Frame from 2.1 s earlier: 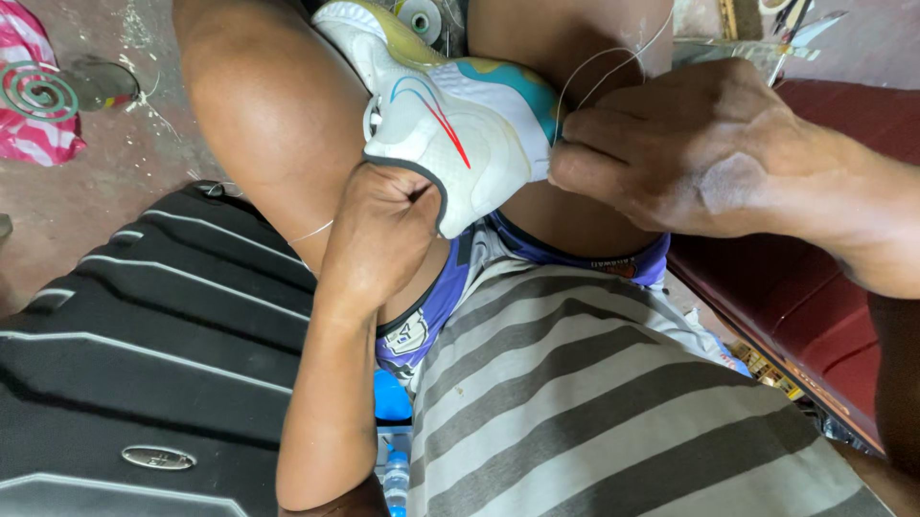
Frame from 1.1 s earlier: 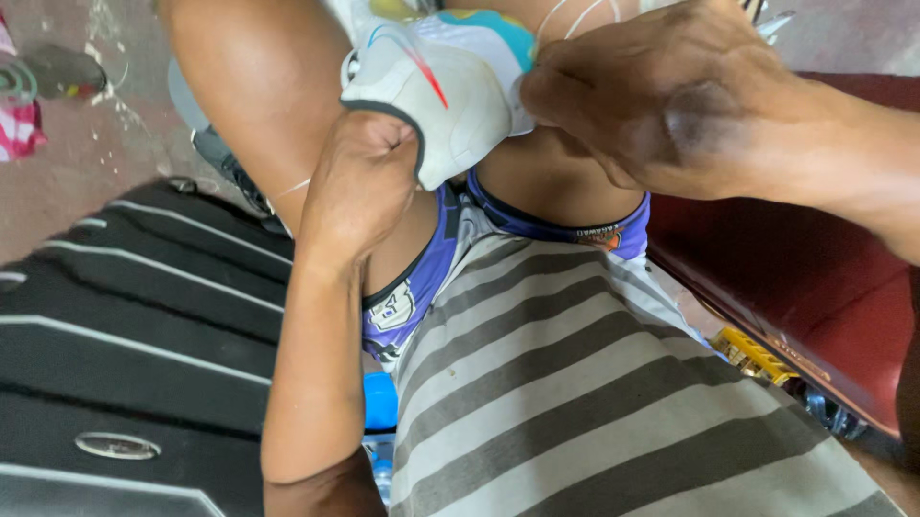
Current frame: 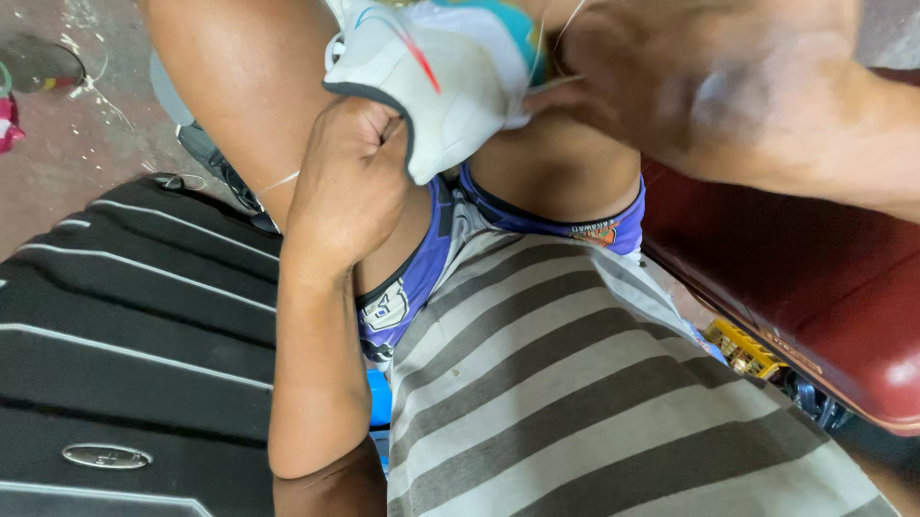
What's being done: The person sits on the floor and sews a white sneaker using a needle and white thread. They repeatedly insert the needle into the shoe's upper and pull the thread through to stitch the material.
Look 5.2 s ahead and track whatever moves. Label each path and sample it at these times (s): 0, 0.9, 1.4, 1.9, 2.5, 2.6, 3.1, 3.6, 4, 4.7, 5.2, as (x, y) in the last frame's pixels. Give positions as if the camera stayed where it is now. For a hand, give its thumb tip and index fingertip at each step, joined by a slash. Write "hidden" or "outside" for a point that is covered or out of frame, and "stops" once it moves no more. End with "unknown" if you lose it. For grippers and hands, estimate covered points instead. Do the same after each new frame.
white sneaker: (424, 72) (480, 1) (480, 1) (480, 1) (480, 1) (480, 1) (447, 29) (515, 26) (540, 15) (483, 47) (469, 50)
sewing awl with wooden handle: hidden hidden (666, 118) (626, 124) (577, 132) (659, 94) (559, 83) (633, 82) (635, 111) (702, 103) (656, 128)
white thread: (566, 29) (584, 92) (595, 111) (572, 92) (578, 99) (608, 81) (288, 191) (320, 161) (345, 130) (316, 142) (591, 126)
left hand: (402, 118)/(417, 130) (537, 90)/(527, 76) (506, 127)/(506, 10) (585, 165)/outside (482, 151)/(467, 60) (402, 170)/(382, 114) (152, 210)/(162, 273) (469, 108)/(462, 109) (463, 125)/(443, 150) (436, 149)/(431, 127) (442, 143)/(433, 135)
right hand: (565, 84)/(609, 36) (588, 153)/(609, 52) (631, 160)/(630, 132) (578, 124)/(580, 81) (605, 117)/(585, 69) (636, 113)/(618, 50) (497, 131)/(503, 41) (552, 138)/(585, 41) (570, 159)/(604, 35) (642, 137)/(644, 112) (610, 140)/(611, 123)

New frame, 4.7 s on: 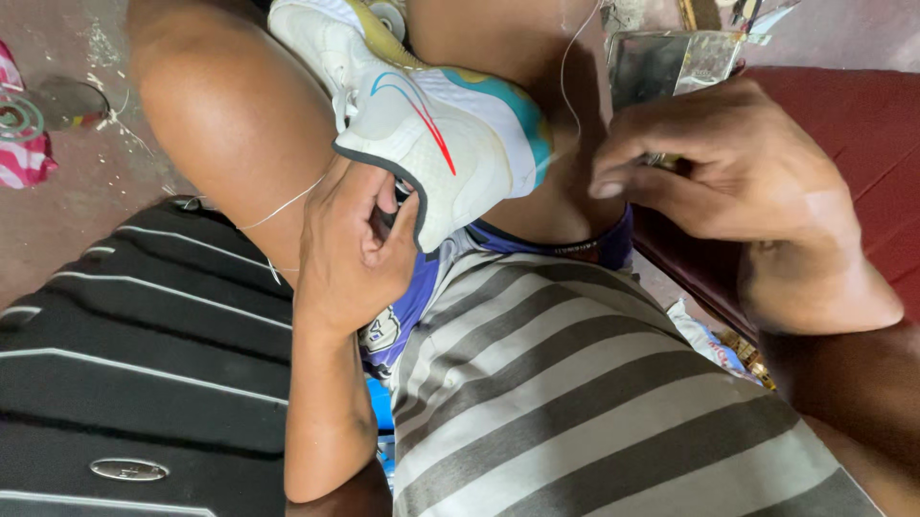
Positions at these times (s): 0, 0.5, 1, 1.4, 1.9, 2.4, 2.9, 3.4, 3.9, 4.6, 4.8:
white sneaker: (428, 122) (417, 124) (371, 107) (364, 116) (402, 106) (400, 94) (396, 98) (389, 94) (393, 98) (394, 110) (398, 101)
sewing awl with wooden handle: (654, 158) (616, 177) (478, 146) (459, 97) (642, 28) (527, 154) (508, 155) (533, 137) (558, 120) hidden hidden
white thread: (280, 210) (543, 185) (260, 208) (236, 213) (581, 135) (575, 87) (575, 87) (575, 87) (350, 223) (581, 59) (587, 56)
left hand: (405, 199)/(396, 182) (411, 192)/(400, 188) (416, 198)/(403, 199) (400, 187)/(373, 204) (441, 176)/(404, 187) (429, 163)/(401, 165) (435, 164)/(402, 165) (416, 157)/(384, 183) (363, 233)/(331, 216) (400, 176)/(412, 174) (410, 183)/(429, 166)
right hand: (599, 189)/(599, 167) (572, 188)/(574, 170) (426, 143)/(460, 143) (440, 110)/(476, 124) outside/(616, 31) (553, 171)/(529, 149) (556, 172)/(522, 150) (491, 143)/(512, 132) (514, 136)/(534, 119) (529, 175)/(523, 162) (526, 165)/(538, 154)

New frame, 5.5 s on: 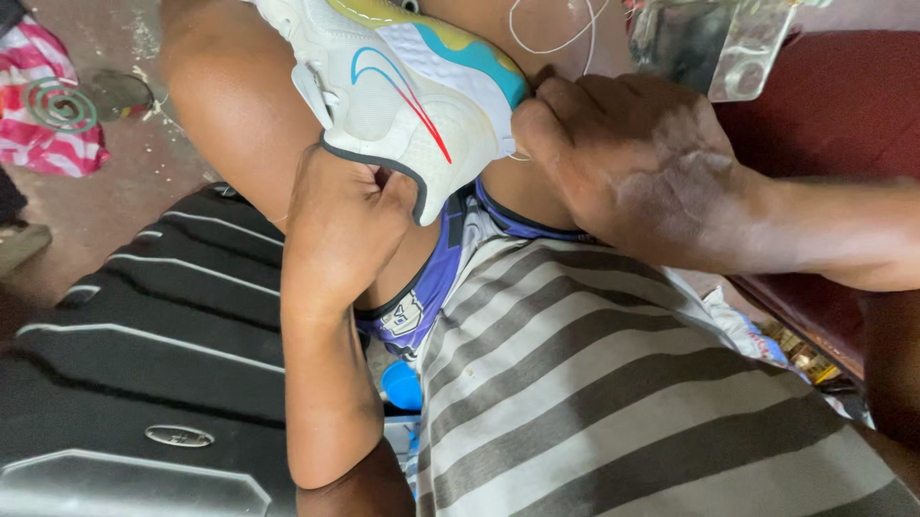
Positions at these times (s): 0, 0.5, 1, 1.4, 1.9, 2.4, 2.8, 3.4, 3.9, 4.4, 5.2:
white sneaker: (405, 93) (388, 96) (375, 92) (375, 92) (375, 92) (375, 92) (375, 92) (375, 92) (370, 102) (384, 97) (380, 101)
sewing awl with wooden handle: hidden hidden hidden hidden (576, 179) (522, 175) (548, 162) (590, 141) (521, 139) (533, 130) (581, 127)
white thread: (575, 40) (544, 73) (529, 155) (529, 140) (512, 175) (495, 194) (501, 195) (532, 146) (278, 204) (564, 31) (518, 140)
left hand: (407, 171)/(409, 166) (388, 169)/(392, 182) (407, 215)/(384, 192) (525, 165)/(510, 151) (456, 193)/(436, 141) (532, 209)/(444, 72) (540, 209)/(428, 73) (339, 220)/(322, 196) (157, 230)/(164, 268) (381, 163)/(377, 148) (372, 173)/(352, 212)
right hand: (550, 155)/(563, 136) (533, 140)/(612, 105) (573, 162)/(640, 128) (560, 153)/(631, 128) (537, 202)/(539, 162) (492, 181)/(505, 157) (635, 135)/(631, 107) (556, 182)/(544, 96) (465, 177)/(477, 104) (477, 176)/(490, 96) (533, 161)/(559, 131)

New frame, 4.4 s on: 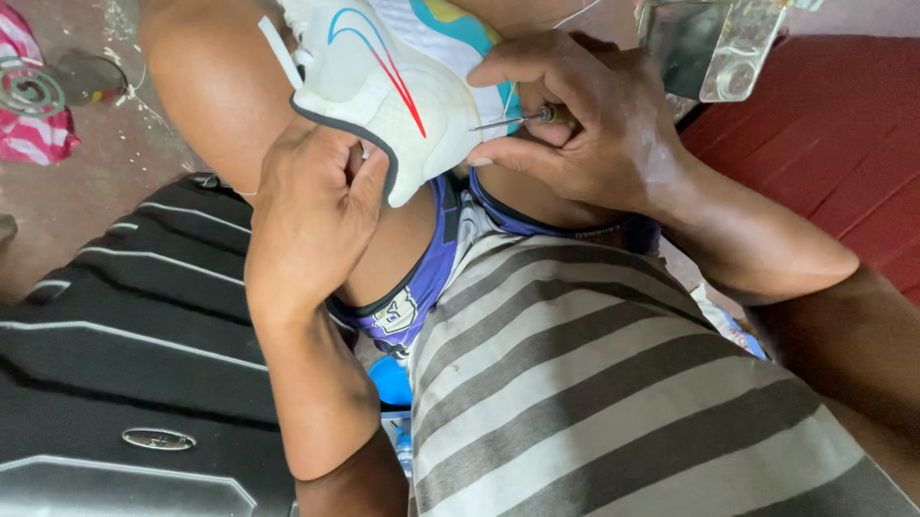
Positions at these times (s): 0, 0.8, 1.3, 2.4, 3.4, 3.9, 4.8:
white sneaker: (395, 75) (391, 80) (396, 69) (372, 74) (394, 71) (388, 72) (445, 81)
sewing awl with wooden handle: (543, 115) (595, 109) (596, 119) (477, 31) (506, 129) (497, 122) (604, 99)
white thread: (575, 14) (527, 126) (570, 102) (268, 239) (542, 60) (542, 60) (330, 206)
left hand: (388, 147)/(383, 132) (378, 158)/(357, 197) (394, 141)/(382, 143) (375, 146)/(367, 173) (442, 158)/(396, 141) (444, 152)/(399, 142) (354, 238)/(316, 233)
right hand: (485, 162)/(502, 78) (545, 144)/(572, 114) (607, 62)/(586, 80) (427, 36)/(470, 64) (555, 140)/(516, 117) (554, 142)/(518, 115) (564, 100)/(578, 97)

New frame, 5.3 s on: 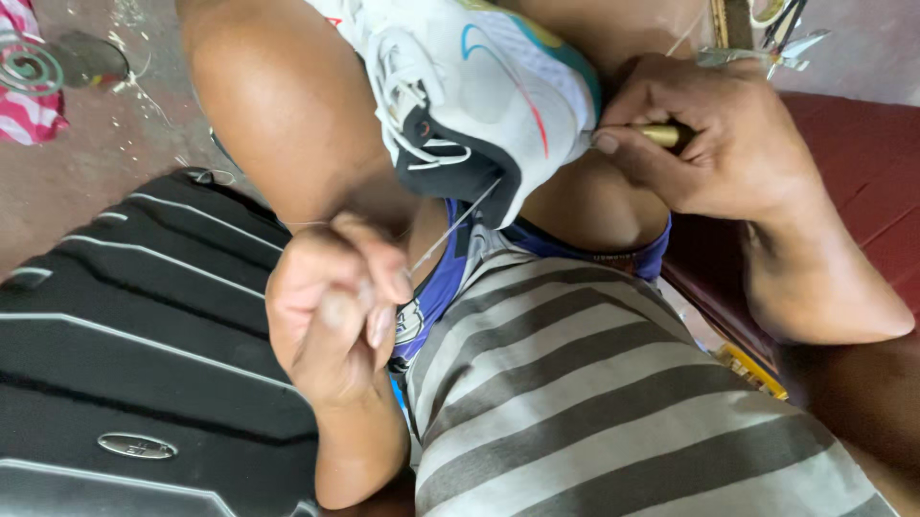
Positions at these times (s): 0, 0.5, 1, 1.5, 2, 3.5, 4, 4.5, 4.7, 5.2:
white sneaker: (482, 89) (459, 99) (470, 100) (454, 89) (477, 85) (477, 85) (466, 91) (448, 92) (453, 96) (456, 85)
sewing awl with wooden handle: (650, 135) (655, 129) (661, 124) (666, 118) hidden hidden (609, 152) (584, 139) (587, 140) (631, 113)
white thread: (453, 230) (651, 64) (637, 70) (588, 131) (615, 149) (592, 175) (429, 210) (625, 43) (634, 38) (598, 69)
left hand: (372, 264)/(388, 264) (460, 171)/(477, 145) (463, 167)/(471, 150) (443, 156)/(450, 150) (580, 209)/(562, 186) (596, 219)/(538, 67) (399, 220)/(377, 246) (376, 187)/(375, 173) (437, 166)/(430, 147) (424, 146)/(391, 193)
right hand: (605, 140)/(622, 132) (574, 164)/(592, 142) (593, 155)/(605, 138) (620, 158)/(703, 122) (628, 169)/(704, 155) (644, 173)/(630, 129) (552, 213)/(577, 112) (523, 180)/(556, 97) (531, 181)/(560, 100) (567, 164)/(616, 2)

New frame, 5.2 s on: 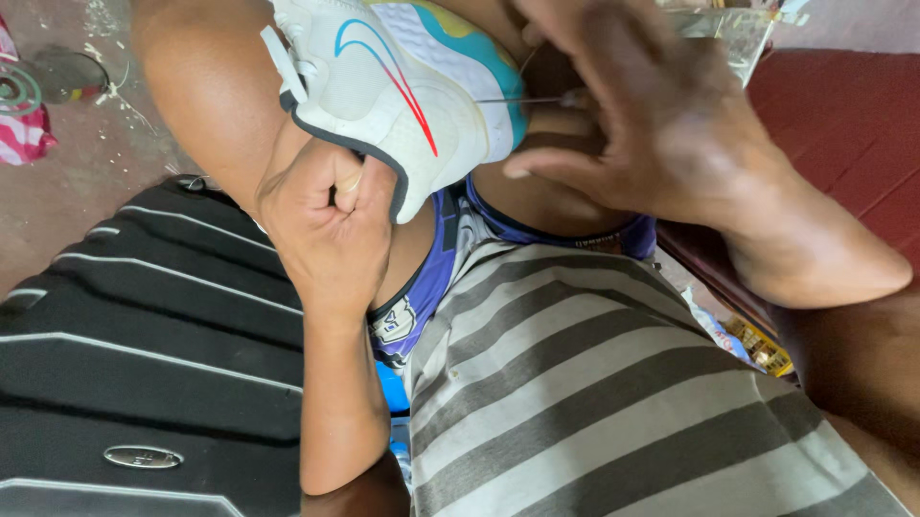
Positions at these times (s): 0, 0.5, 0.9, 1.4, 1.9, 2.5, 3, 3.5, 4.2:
white sneaker: (400, 83) (395, 91) (359, 86) (384, 95) (395, 89) (393, 90) (401, 91) (385, 91) (414, 105)
sewing awl with wooden handle: (572, 99) (622, 118) (439, 113) (489, 59) (679, 104) (506, 148) (508, 136) (544, 125) (588, 111)
white thread: (529, 57) (539, 138) (228, 227) (238, 227) (563, 69) (563, 69) (563, 69) (563, 69) (369, 225)
left hand: (375, 150)/(344, 202) (390, 169)/(372, 187) (404, 180)/(396, 180) (397, 171)/(385, 169) (441, 172)/(401, 170) (435, 179)/(400, 175) (446, 176)/(407, 182) (443, 164)/(420, 180) (359, 234)/(329, 228)
right hand: (518, 157)/outside (557, 138)/(570, 139) (409, 120)/(441, 112) (452, 55)/(478, 83) (642, 76)/(617, 75) (556, 158)/(516, 134) (565, 175)/(530, 136) (499, 149)/(520, 141) (544, 117)/(555, 105)

